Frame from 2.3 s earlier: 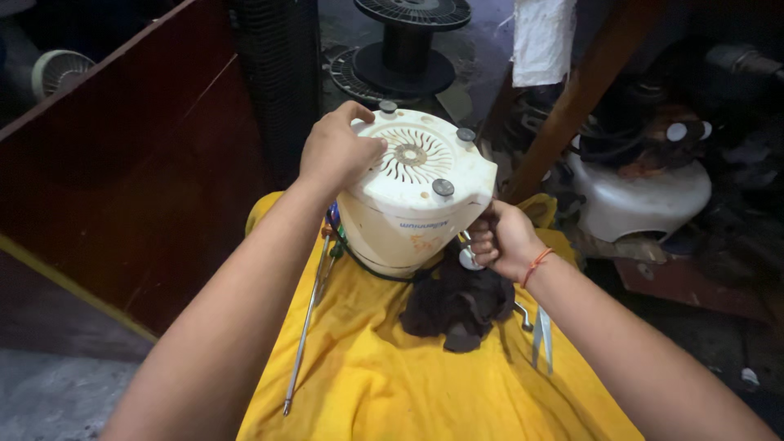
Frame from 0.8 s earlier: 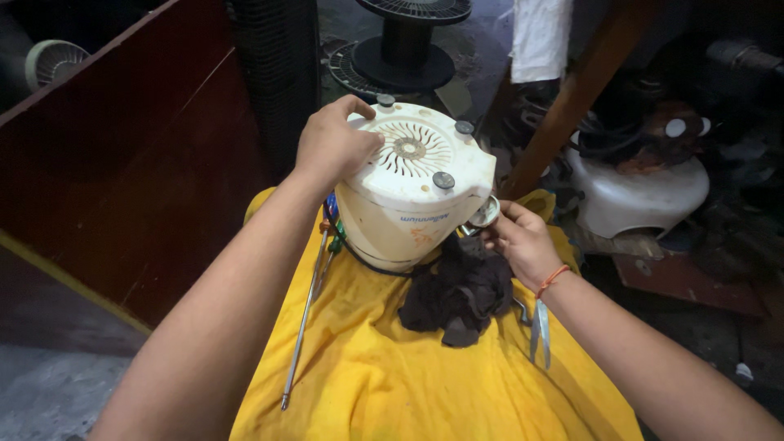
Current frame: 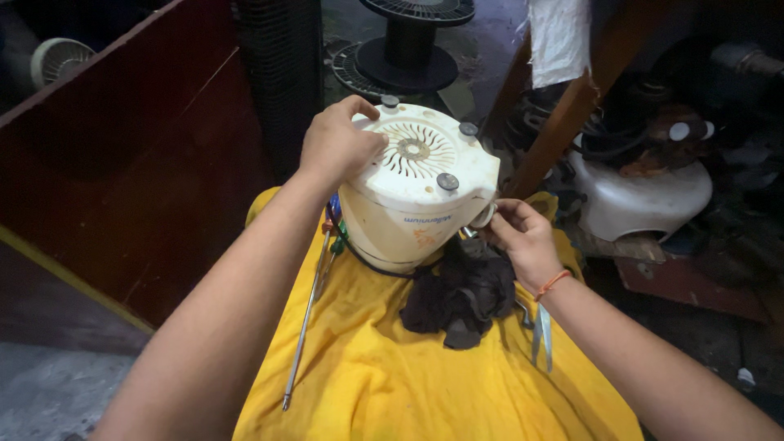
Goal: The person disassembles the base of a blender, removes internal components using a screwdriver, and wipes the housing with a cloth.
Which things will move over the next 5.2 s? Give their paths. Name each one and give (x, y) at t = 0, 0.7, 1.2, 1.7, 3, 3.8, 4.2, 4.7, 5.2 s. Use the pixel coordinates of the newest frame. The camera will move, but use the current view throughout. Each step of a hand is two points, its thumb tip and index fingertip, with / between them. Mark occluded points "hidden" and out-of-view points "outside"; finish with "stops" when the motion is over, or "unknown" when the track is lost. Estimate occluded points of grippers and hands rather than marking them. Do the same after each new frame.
round white control knob: (484, 216) (483, 216) (485, 215) (484, 212) (485, 216) (468, 249) stops
left hand: (384, 140)/(371, 115) (386, 144)/(359, 105) (380, 147)/(362, 104) stops
right hand: (494, 214)/(489, 206) (492, 217)/(492, 211) (492, 212)/(494, 208) (492, 210)/(491, 207) (500, 223)/(494, 211) (491, 213)/(477, 227) (482, 210)/(473, 224) (480, 206)/(494, 222) (481, 211)/(473, 218)

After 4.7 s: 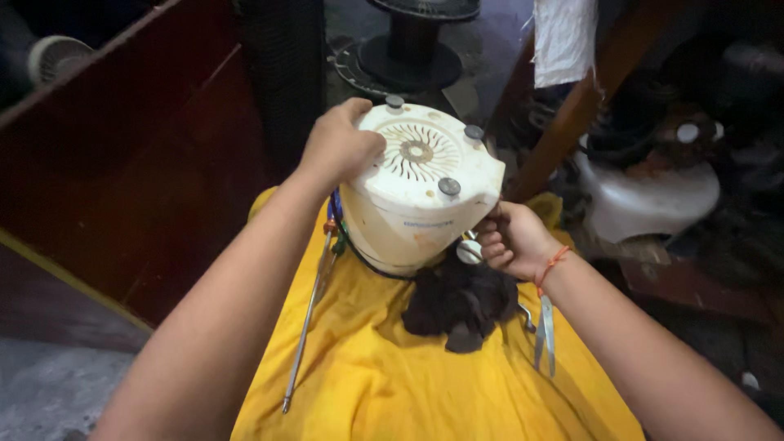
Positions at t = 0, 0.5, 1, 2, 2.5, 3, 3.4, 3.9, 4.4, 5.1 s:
round white control knob: (469, 252) (469, 252) (469, 252) (486, 232) (495, 233) (487, 225) stops
right hand: (484, 208)/(498, 224) (485, 212)/(477, 219) (489, 221)/(482, 238) (499, 231)/(491, 217) (506, 234)/(496, 221) (496, 226)/(498, 215) (502, 226)/(492, 220) (497, 232)/(499, 208) (494, 230)/(493, 205) (492, 229)/(491, 209)

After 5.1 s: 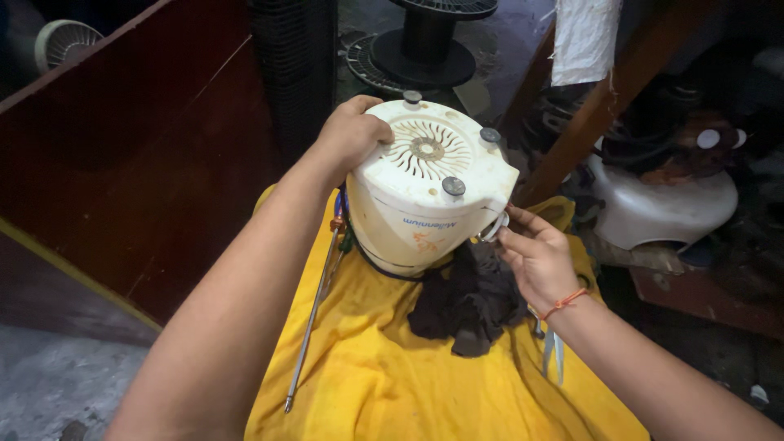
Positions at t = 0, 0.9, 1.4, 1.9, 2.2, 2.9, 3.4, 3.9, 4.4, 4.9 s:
right hand: (505, 232)/(504, 211) (504, 229)/(502, 211) (503, 231)/(500, 209) (510, 230)/(505, 206) (508, 229)/(505, 205) (518, 226)/(512, 219) (512, 233)/(514, 211) (511, 227)/(508, 206) (507, 224)/(500, 207) (493, 230)/(485, 235)

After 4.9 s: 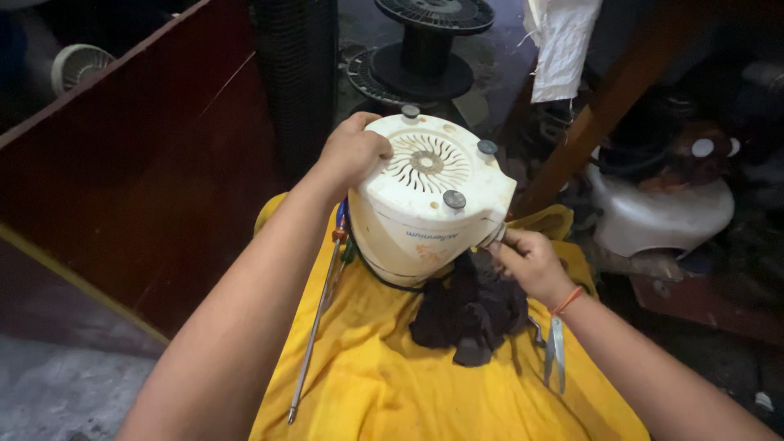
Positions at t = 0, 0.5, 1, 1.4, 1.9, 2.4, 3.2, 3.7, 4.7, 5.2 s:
dark cloth rag: (469, 311) (469, 311) (469, 311) (469, 311) (469, 311) (469, 311) (463, 306) (514, 249) (504, 163) (444, 143)
left hand: (387, 152)/(382, 124) (389, 156)/(385, 127) (387, 155)/(384, 131) (389, 155)/(385, 129) (389, 157)/(387, 131) (387, 147)/(381, 122) (388, 141)/(385, 111) (408, 146)/(391, 131) (390, 141)/(386, 132) (387, 140)/(388, 115)
right hand: (490, 243)/(482, 249) (503, 243)/(493, 253) (491, 247)/(483, 248) (500, 241)/(491, 243) (495, 251)/(488, 253) (424, 323)/(407, 312) (476, 338)/(464, 279) (526, 217)/(523, 217) (474, 198)/(473, 174) (431, 184)/(441, 173)

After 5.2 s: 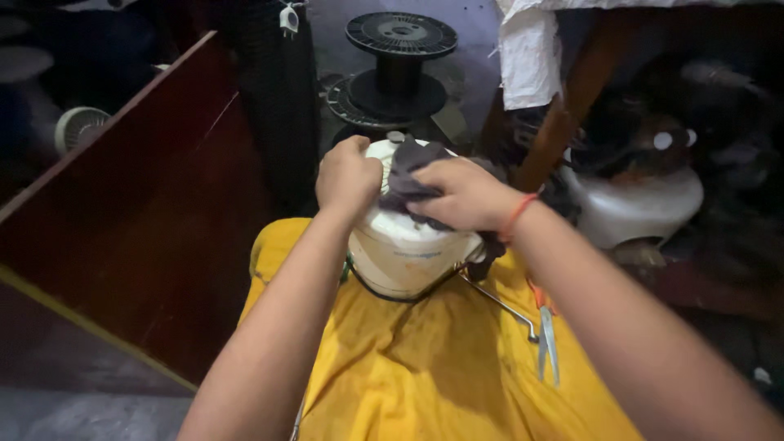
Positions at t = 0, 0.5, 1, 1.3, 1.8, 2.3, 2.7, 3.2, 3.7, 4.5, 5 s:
dark cloth rag: (416, 178) (399, 185) (531, 292) (519, 299) stops
long screwdriver with blue and red handle: (323, 328) (323, 328) (316, 322) (297, 296) (335, 65) (371, 77) (374, 66) (418, 131) (594, 86) (539, 78) (517, 85)
left hand: (369, 161)/(367, 136) (361, 153)/(363, 137) (331, 263)/(318, 263) (317, 234)/(308, 243) outside outside (327, 15)/outside (340, 47)/(367, 101) (281, 60)/(354, 56) (382, 78)/(450, 81) (356, 78)/(427, 86)
right hand: (414, 198)/(422, 186) (395, 187)/(403, 179) (502, 248)/(492, 235) (512, 187)/(520, 186) (400, 154)/(383, 115) (456, 138)/(441, 119) (439, 146)/(434, 123) (438, 148)/(439, 137) outside/(773, 50) (725, 34)/(706, 38) (692, 41)/(677, 39)

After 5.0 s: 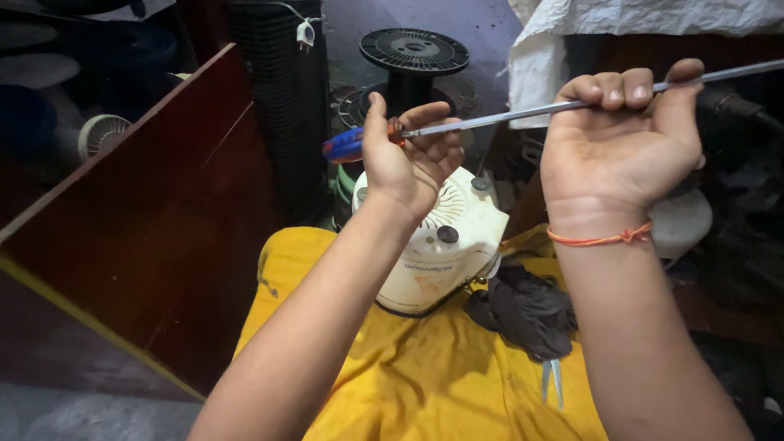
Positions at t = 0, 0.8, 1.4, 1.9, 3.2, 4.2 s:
long screwdriver with blue and red handle: (527, 114) (541, 95) (485, 73) (596, 66) (459, 57) (466, 46)
left hand: (371, 99)/(440, 109) (379, 91)/(432, 106) (456, 110)/(408, 77) (423, 220)/(413, 152) (418, 205)/(408, 152) (427, 203)/(433, 143)
right hand: (700, 77)/(685, 74) (547, 101)/(523, 93) (491, 117)/(484, 106) (525, 101)/(528, 91) (443, 111)/(436, 100) (488, 15)/outside

